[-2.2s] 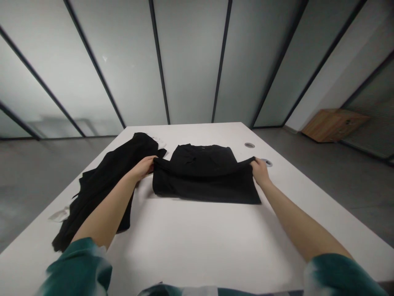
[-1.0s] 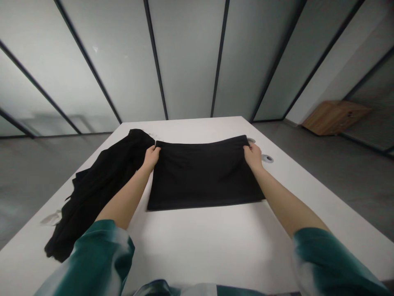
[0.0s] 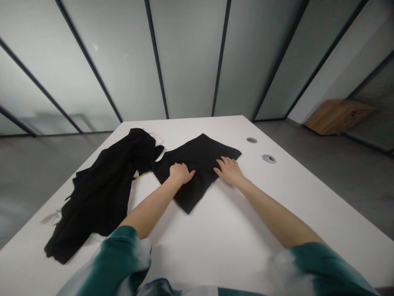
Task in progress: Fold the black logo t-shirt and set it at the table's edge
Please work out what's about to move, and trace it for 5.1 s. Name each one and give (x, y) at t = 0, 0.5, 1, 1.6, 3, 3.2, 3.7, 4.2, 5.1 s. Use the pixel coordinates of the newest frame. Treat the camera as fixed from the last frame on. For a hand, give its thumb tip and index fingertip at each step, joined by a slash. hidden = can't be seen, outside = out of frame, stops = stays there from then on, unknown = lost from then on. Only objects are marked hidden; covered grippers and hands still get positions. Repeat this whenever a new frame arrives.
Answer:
black t-shirt: (198, 167) (207, 173) (203, 171) (205, 172) (205, 172) (205, 174) (197, 141) (199, 155) (203, 160)
left hand: (195, 170)/(185, 166) (196, 173)/(192, 164) (181, 163)/(177, 161) (185, 165)/(177, 161) (182, 160)/(182, 155) (177, 151)/(179, 149) (168, 105)/(171, 112) (166, 152)/(166, 151) (195, 183)/(190, 167)
right hand: (214, 168)/(216, 160) (228, 165)/(228, 160) (229, 164)/(230, 163) (231, 162)/(232, 160) (235, 160)/(233, 158) (241, 152)/(239, 150) (238, 113)/(237, 113) (236, 157)/(234, 157) (216, 171)/(216, 163)

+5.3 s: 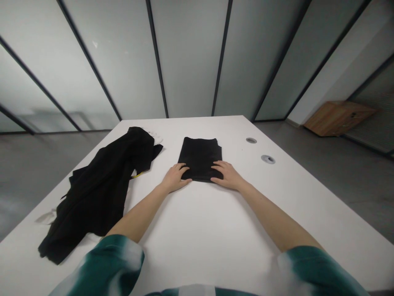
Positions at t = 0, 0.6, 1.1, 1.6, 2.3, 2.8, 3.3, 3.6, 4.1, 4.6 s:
black t-shirt: (201, 160) (199, 155) (201, 164) (198, 168) (205, 158) (265, 154) (269, 149) stops
left hand: (191, 179)/(188, 168) (182, 173)/(185, 171) (180, 149)/(181, 149) (193, 171)/(191, 160) (180, 162)/(178, 153) (180, 163)/(180, 158) (181, 165)/(181, 163) (180, 168)/(180, 164) (178, 168)/(177, 161) (178, 168)/(176, 161)
right hand: (211, 178)/(210, 167) (220, 171)/(215, 167) (220, 149)/(216, 146) (201, 168)/(201, 159) (210, 170)/(209, 163) (252, 161)/(248, 157) (258, 155)/(255, 154) (224, 160)/(221, 157) (221, 164)/(219, 161) (221, 164)/(219, 161)

